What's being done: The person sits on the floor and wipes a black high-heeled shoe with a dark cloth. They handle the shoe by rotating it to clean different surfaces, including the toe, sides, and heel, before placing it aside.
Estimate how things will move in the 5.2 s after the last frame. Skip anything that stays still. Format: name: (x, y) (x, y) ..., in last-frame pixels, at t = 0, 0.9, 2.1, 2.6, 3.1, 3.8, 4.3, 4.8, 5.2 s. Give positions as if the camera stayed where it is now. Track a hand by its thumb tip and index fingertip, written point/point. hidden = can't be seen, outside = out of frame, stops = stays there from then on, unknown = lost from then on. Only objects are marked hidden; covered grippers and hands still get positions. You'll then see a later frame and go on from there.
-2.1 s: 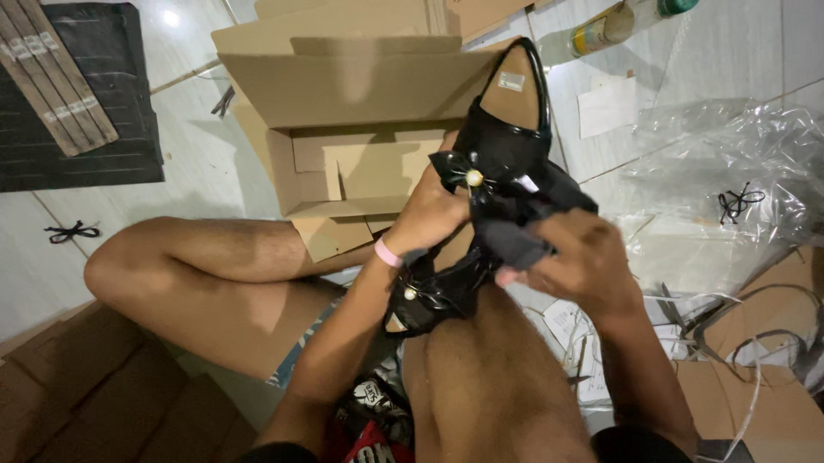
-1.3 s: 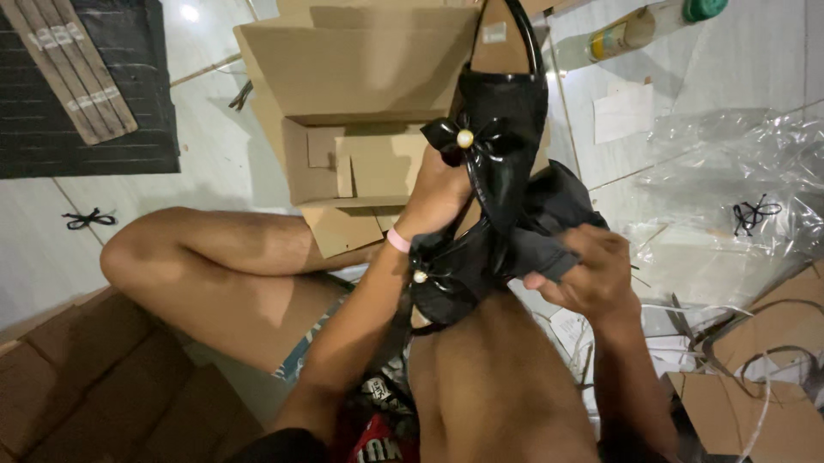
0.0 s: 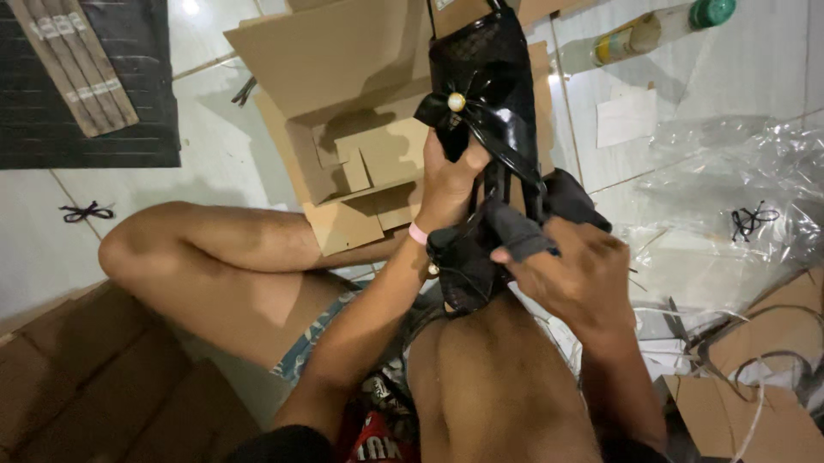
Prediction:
black pointed shoe with pearl bow: (483, 87) (478, 89) (481, 87) (470, 77) (492, 68) (475, 68) (471, 70) (468, 68) (463, 69)
black pointed shoe with pearl bow: (470, 257) (464, 259) (470, 262) (477, 249) (502, 238) (503, 227) stops
dark cloth: (547, 219) (549, 212) (548, 211) (562, 221) (575, 217) (570, 230) (553, 237) stops
left hand: (489, 138)/(479, 100) (478, 146)/(467, 102) (500, 149)/(466, 100) (498, 133)/(454, 80) (496, 158)/(497, 84) (499, 127)/(462, 74) (494, 126)/(455, 78) stops
right hand: (494, 249)/(531, 260) (486, 258)/(529, 259) (491, 258)/(511, 250) (535, 277)/(577, 180) (522, 237)/(534, 165) (553, 263)/(569, 251) (507, 299)/(535, 280) (495, 311)/(527, 290) (499, 297)/(543, 287)

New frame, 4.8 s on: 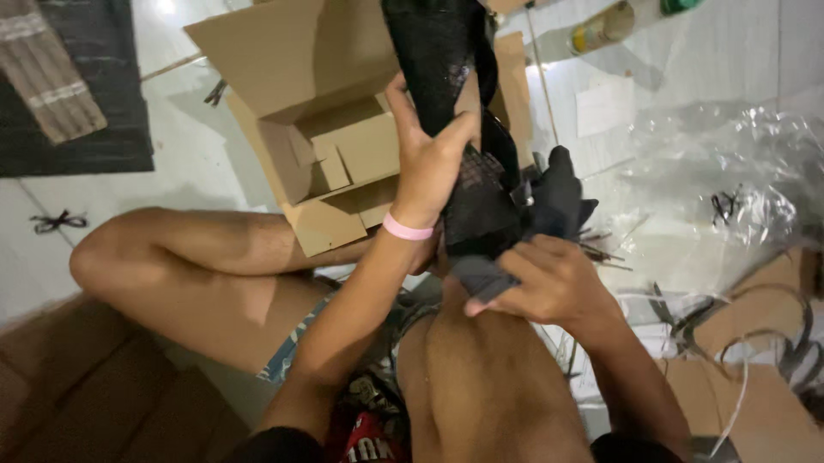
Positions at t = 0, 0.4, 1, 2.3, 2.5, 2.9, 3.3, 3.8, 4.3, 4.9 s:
black pointed shoe with pearl bow: (440, 58) (436, 58) (446, 48) (492, 47) (499, 50) (524, 51) (548, 78) (569, 81) (551, 75) (556, 73)
black pointed shoe with pearl bow: (482, 212) (482, 213) (483, 214) (479, 226) (481, 228) (508, 233) (503, 230) (509, 239) (498, 233) (506, 230)
dark cloth: (541, 219) (538, 222) (545, 218) (556, 217) (558, 223) (673, 184) (638, 102) (623, 113) (648, 90) (651, 80)
clear bottle with green cap: (618, 22) (618, 22) (618, 22) (618, 22) (618, 22) (618, 22) (618, 22) (658, 4) (693, 39) (694, 22)
left hand: (468, 115)/(430, 69) (464, 116)/(427, 67) (457, 130)/(455, 90) (477, 134)/(487, 114) (480, 143)/(493, 102) (491, 156)/(503, 116) (500, 172)/(453, 74) (512, 204)/(535, 191) (493, 274)/(493, 237) (491, 262)/(493, 231)
right hand: (478, 303)/(509, 281) (481, 289)/(525, 277) (488, 281)/(536, 275) (494, 247)/(541, 251) (502, 238)/(549, 265) (721, 159)/(701, 163) (655, 52)/(727, 17) (654, 10)/outside (752, 54)/(759, 57) (752, 15)/(814, 48)

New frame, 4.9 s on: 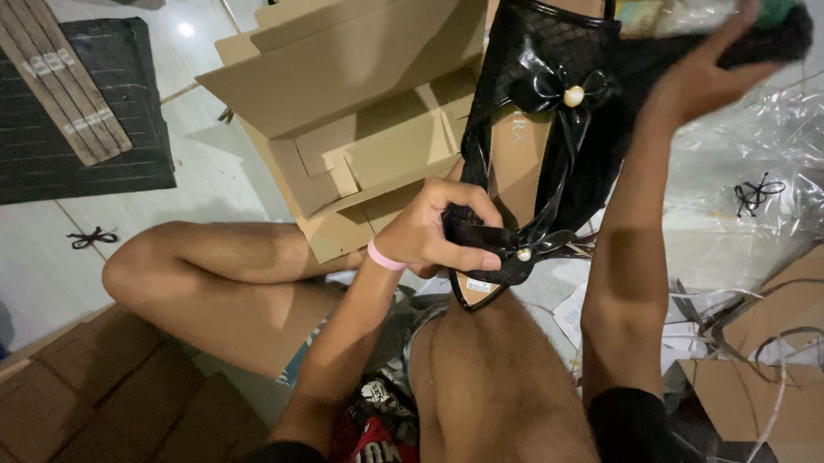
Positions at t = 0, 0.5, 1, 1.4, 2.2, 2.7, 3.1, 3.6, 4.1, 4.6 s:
black pointed shoe with pearl bow: (546, 80) (540, 79) (519, 79) (525, 88) (531, 91) (531, 90) (517, 83) (511, 88) (561, 134) (534, 162)
black pointed shoe with pearl bow: (505, 234) (505, 233) (495, 227) (492, 232) (491, 232) (494, 233) (495, 236) (490, 241) (480, 258) (478, 257)
dark cloth: (657, 75) (603, 90) (615, 181) (587, 214) (579, 210) (602, 204) (616, 215) (586, 214) (609, 206) (593, 222)
clear bottle with green cap: (695, 15) (620, 10) (581, 16) stops
left hand: (490, 266)/(492, 236) (488, 258)/(492, 228) (509, 243)/(508, 215) (516, 253)/(515, 213) (513, 261)/(520, 221) (516, 259)/(524, 227) (484, 242)/(487, 222) (478, 243)/(479, 223) (468, 297)/(457, 157) (486, 223)/(471, 160)
right hand: (758, 4)/outside outside (601, 201)/(628, 180) (533, 290)/(585, 266) (526, 292)/(582, 272) (543, 298)/(603, 275) (600, 285)/(640, 256) (531, 275)/(582, 257) (556, 247)/(615, 192) (599, 230)/(618, 225)

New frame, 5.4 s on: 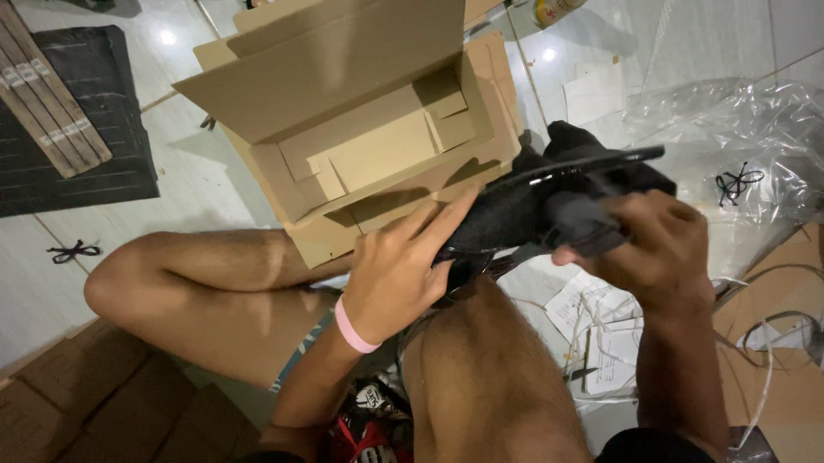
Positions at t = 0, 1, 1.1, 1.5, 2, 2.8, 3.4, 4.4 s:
black pointed shoe with pearl bow: (534, 199) (511, 169) (508, 162) (505, 155) (497, 155) (500, 197) (507, 207) (486, 206)
black pointed shoe with pearl bow: (463, 270) (443, 283) (444, 282) (437, 280) (428, 283) (418, 299) (428, 305) (419, 301)
dark cloth: (586, 193) (612, 194) (617, 191) (568, 217) (557, 234) (604, 203) (619, 193) (575, 194)
left hand: (442, 262)/(473, 181) (466, 232)/(459, 180) (465, 229)/(459, 172) (463, 225)/(456, 162) (447, 221)/(447, 160) (455, 250)/(455, 184) (464, 261)/(469, 193) (443, 277)/(458, 192)
right hand: (542, 247)/(589, 231) (607, 206)/(620, 189) (619, 210)/(630, 188) (515, 254)/(523, 249) (507, 273)/(543, 251) (574, 254)/(595, 202) (562, 253)/(593, 212) (524, 245)/(550, 200)

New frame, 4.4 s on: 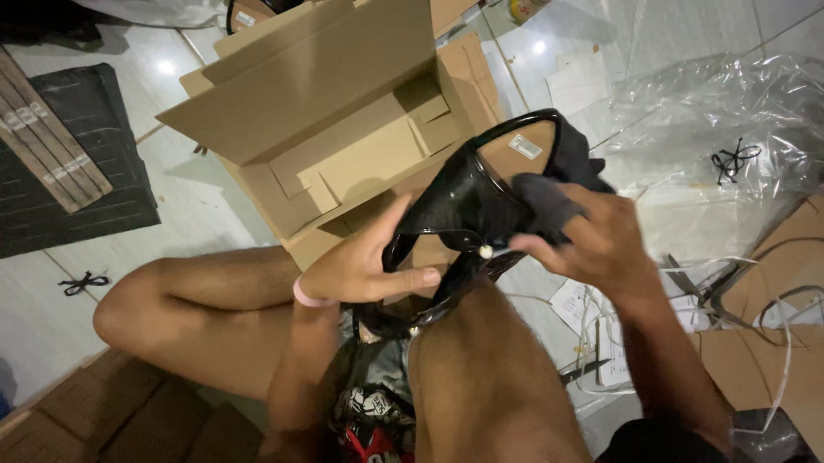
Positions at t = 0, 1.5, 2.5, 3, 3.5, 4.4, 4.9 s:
black pointed shoe with pearl bow: (471, 206) (447, 239) (458, 247) (460, 243) (459, 234) (467, 235) (450, 182)
black pointed shoe with pearl bow: (406, 306) (372, 226) stops
dark cloth: (560, 186) (544, 185) (548, 185) (571, 107) (542, 105) (601, 85) (576, 93)
clear bottle with green cap: (528, 8) (528, 8) (528, 8) (528, 8) (524, 3) (646, 14) (580, 3)
left hand: (434, 280)/(444, 195) (452, 236)/(455, 156) (464, 238)/(464, 177) (467, 238)/(474, 174) (459, 227)/(473, 168) (465, 190)/(495, 156) (430, 140)/(439, 93)
right hand: (514, 242)/(535, 195) (517, 237)/(532, 231) (541, 241)/(548, 245) (636, 14)/outside outside (740, 30)/(730, 25) outside

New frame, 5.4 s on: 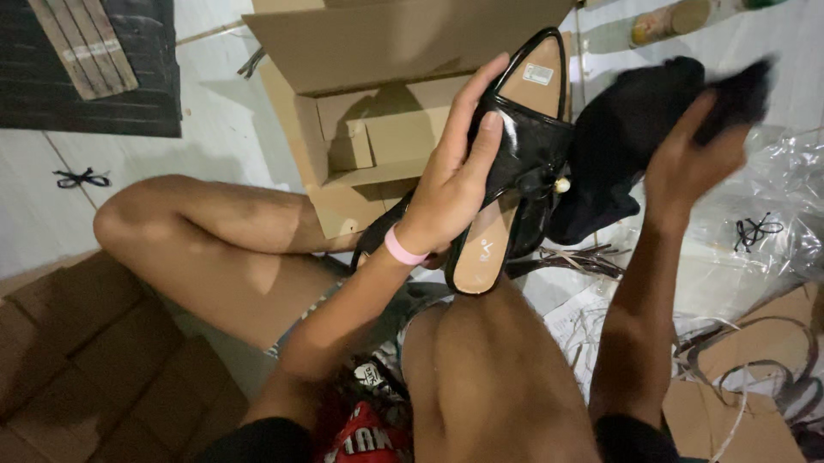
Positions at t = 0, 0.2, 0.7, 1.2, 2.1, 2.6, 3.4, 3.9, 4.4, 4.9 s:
black pointed shoe with pearl bow: (518, 161) (517, 166) (520, 172) (511, 173) (494, 267) (495, 268) (491, 271) (493, 274) (489, 275) (614, 133)
dark cloth: (637, 139) (600, 210) (583, 217) (575, 219) (600, 226) (601, 226) (596, 233) (597, 222) (591, 230) (621, 250)
left hand: (497, 119)/(499, 71) (497, 126)/(509, 99) (496, 136)/(516, 108) (475, 132)/(501, 102) (508, 241)/(544, 192) (509, 245)/(543, 199) (507, 245)/(540, 201) (510, 249)/(542, 206) (506, 246)/(535, 202) (607, 97)/(606, 47)
right hand: (708, 106)/(729, 85) (570, 255)/(594, 242) (523, 273)/(512, 239) (527, 290)/(510, 259) (573, 278)/(561, 264) (567, 281)/(554, 251) (563, 305)/(558, 282) (574, 274)/(579, 271) (576, 299)/(581, 300) (632, 248)/(647, 255)

